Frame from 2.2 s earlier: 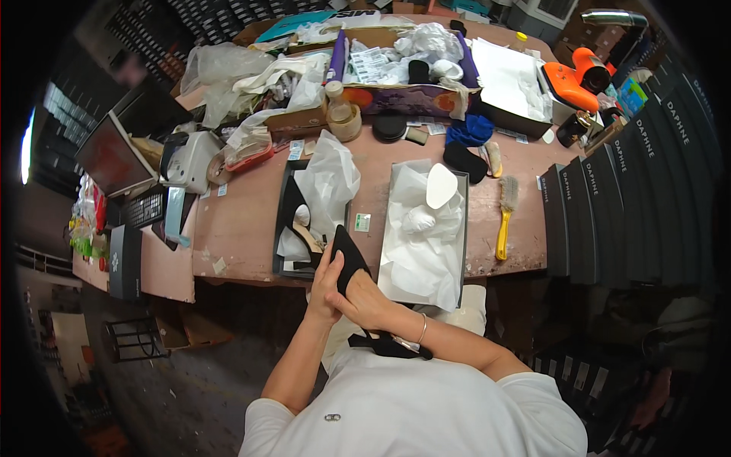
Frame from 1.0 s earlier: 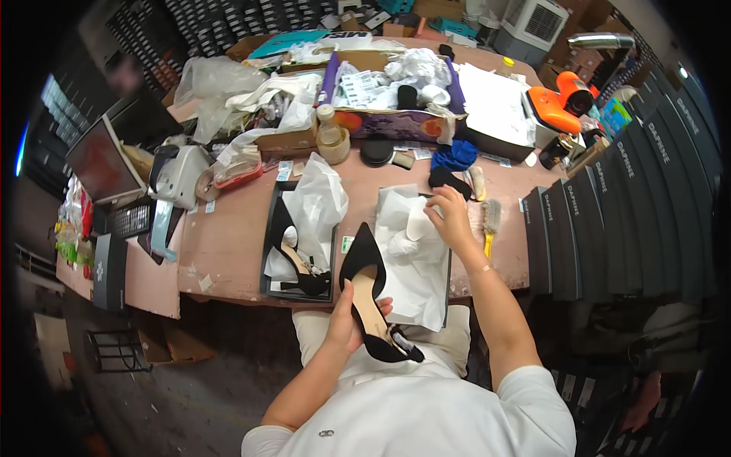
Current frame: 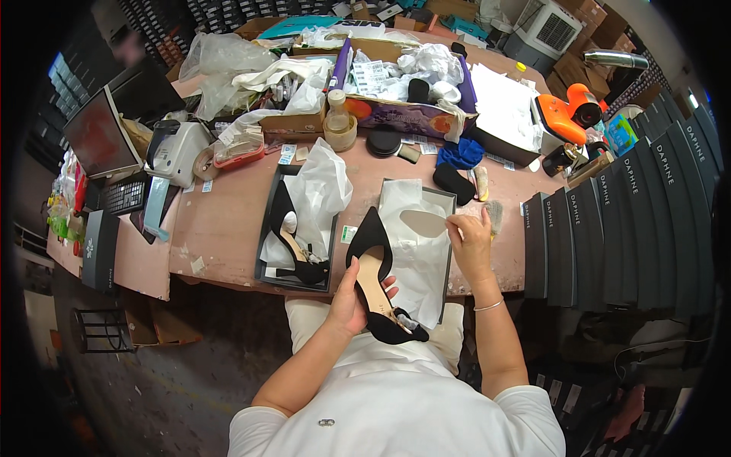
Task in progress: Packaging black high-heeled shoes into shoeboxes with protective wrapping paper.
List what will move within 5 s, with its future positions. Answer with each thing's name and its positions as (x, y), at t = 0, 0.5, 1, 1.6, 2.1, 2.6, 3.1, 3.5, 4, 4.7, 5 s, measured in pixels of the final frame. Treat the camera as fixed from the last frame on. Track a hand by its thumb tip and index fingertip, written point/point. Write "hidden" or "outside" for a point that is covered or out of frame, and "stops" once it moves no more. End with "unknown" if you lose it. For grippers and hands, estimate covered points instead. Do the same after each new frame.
black high-heeled shoe: (373, 275) (372, 280) (364, 284) (366, 285) (400, 263) (403, 266) (415, 208) (390, 280) (390, 279) (394, 268) (400, 266)
black high-heeled shoe: (291, 235) (291, 235) (291, 235) (291, 235) (291, 235) (292, 233) (256, 198) (343, 285) (342, 284) (345, 270) (350, 272)
flat white toe insert: (423, 223) (370, 275) (359, 268) hidden hidden hidden hidden hidden hidden hidden hidden
white paper stuffing wad: (404, 241) (404, 241) (404, 241) (358, 262) (400, 243) (399, 252) hidden hidden hidden hidden hidden
left hand: (351, 257)/(378, 261) (344, 260)/(376, 260) (353, 275)/(365, 269) (340, 268)/(374, 274) (356, 264)/(361, 254) (287, 258)/(299, 247) (267, 222)/(269, 212) (339, 265)/(358, 265) (341, 266)/(360, 266) (345, 289)/(358, 281) (350, 294)/(359, 288)
right hand: (448, 227)/(450, 225) (374, 311)/(378, 308) (380, 271)/(382, 260) (371, 271)/(362, 253) (402, 247)/(416, 205) (414, 277)/(394, 264) (409, 247)/(409, 242) (399, 254)/(376, 263) (400, 255)/(376, 264) (400, 285)/(380, 284) (405, 294)/(385, 291)

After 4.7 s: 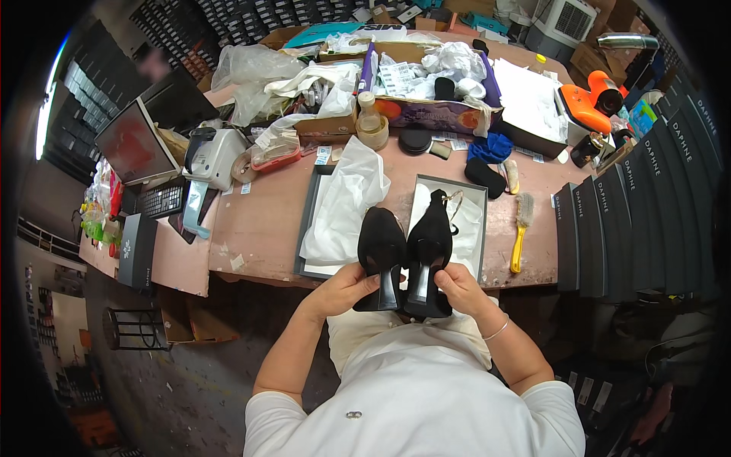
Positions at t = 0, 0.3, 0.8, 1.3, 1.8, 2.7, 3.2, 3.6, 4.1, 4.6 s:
black high-heeled shoe: (428, 257) (434, 254) (408, 253) (384, 289) (529, 260) (500, 261) (468, 267) (436, 295) (437, 300) (436, 306)
black high-heeled shoe: (382, 258) (386, 260) (332, 256) stops
white translucent wrapping bag: (461, 228) (461, 228) (461, 228) (461, 228) (447, 258) (372, 172) (399, 209) (393, 217) stops
left hand: (381, 276)/(394, 271) (386, 281)/(395, 277) (357, 248)/(387, 247) (373, 263)/(350, 221) (464, 230)/(463, 216) (393, 227)/(392, 217) (447, 256)/(434, 231) (434, 269)/(432, 260) (441, 279)/(427, 263) (440, 291)/(416, 268)
right hand: (434, 273)/(416, 274) (439, 281)/(420, 279) (407, 283)/(399, 272) (426, 338)/(411, 292) (540, 306)/(507, 265) (506, 287)/(484, 277) (487, 296)/(448, 270) (455, 319)/(450, 295) (449, 301)/(452, 298) (447, 312)/(450, 306)

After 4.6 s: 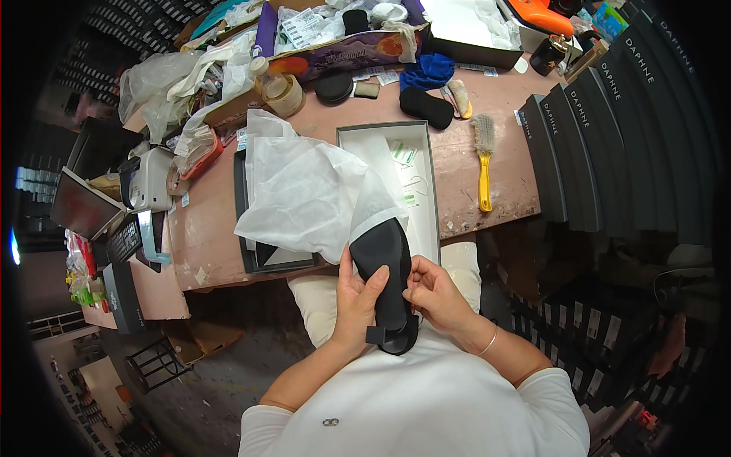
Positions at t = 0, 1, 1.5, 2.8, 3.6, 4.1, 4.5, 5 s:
black high-heeled shoe: (387, 283) (392, 279) (391, 280) (380, 268) (351, 240) (420, 256) (356, 281) (361, 270)
white translucent wrapping bag: (314, 194) (314, 194) (314, 194) (314, 194) (314, 194) (306, 186) (264, 181) (293, 230)
left hand: (384, 268)/(359, 240) (390, 268)/(360, 239) (391, 268)/(359, 239) (366, 247)/(359, 224) (311, 209)/(337, 208) (353, 241)/(348, 234) (280, 231)/(270, 224) (274, 233)/(274, 220)
right hand: (402, 288)/(404, 280) (407, 287)/(413, 282) (407, 289)/(414, 284) (425, 270)/(422, 259) (437, 295)/(404, 278) (465, 325)/(414, 279) (435, 335)/(367, 287) (433, 270)/(375, 282)

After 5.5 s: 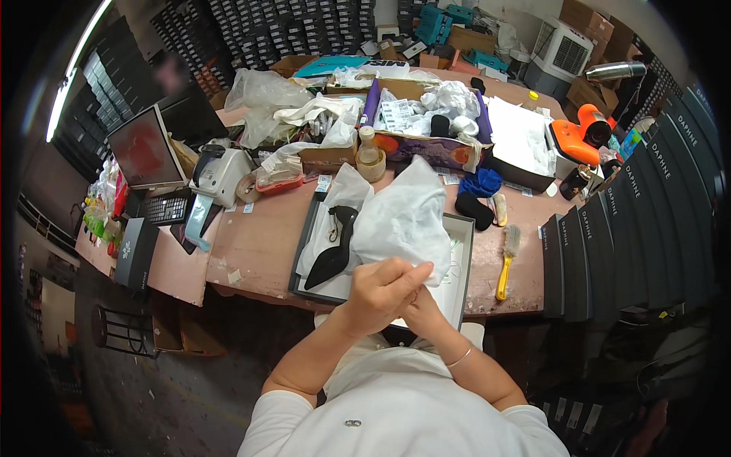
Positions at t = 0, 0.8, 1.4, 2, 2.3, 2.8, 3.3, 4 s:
black high-heeled shoe: (405, 246) (413, 251) (421, 283) (420, 283) (402, 290) hidden hidden hidden
white translucent wrapping bag: (401, 223) (408, 239) (387, 265) (409, 278) (414, 269) (409, 278) (512, 301) (391, 247)
left hand: (419, 292)/(434, 277) (411, 285)/(416, 273) (415, 266)/(417, 255) (399, 260)/(403, 250) (371, 283)/(373, 269) (387, 285)/(380, 255) (414, 312)/(433, 303) (378, 234)/(366, 227)
right hand: (390, 297)/(392, 288) (408, 303)/(415, 276) (443, 286)/(449, 277) (455, 274)/(448, 250) (439, 255)/(420, 247) (438, 328)/(431, 339) (522, 312)/(500, 296) (398, 309)/(404, 301)

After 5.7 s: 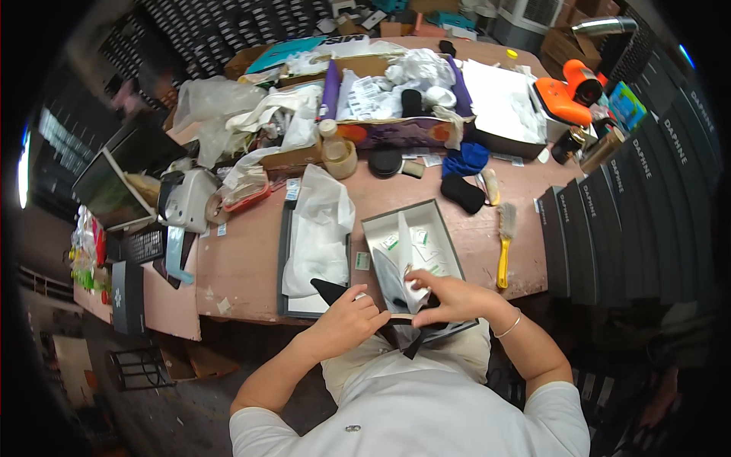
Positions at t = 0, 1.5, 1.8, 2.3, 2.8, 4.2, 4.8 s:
black high-heeled shoe: (371, 313) (425, 302) (405, 341) (421, 278) (405, 278) hidden hidden
white translucent wrapping bag: (319, 228) (365, 235) (366, 258) (404, 250) (407, 276) (427, 270) hidden
gray DAPHNE shoebox lid: (315, 260) (315, 260) (315, 260) (315, 260) (315, 260) (324, 245) (417, 264)
left hand: (372, 325)/(382, 317) (333, 245)/(334, 236) (342, 270)/(349, 253) (409, 342)/(435, 329) (406, 375)/(401, 336) (331, 298)/(335, 289) (372, 286)/(362, 264)
right hand: (417, 325)/(412, 283) (440, 311)/(409, 261) (449, 330)/(396, 302) (403, 294)/(395, 270) (387, 294)/(383, 263) (450, 283)/(458, 250) (431, 260)/(440, 263)

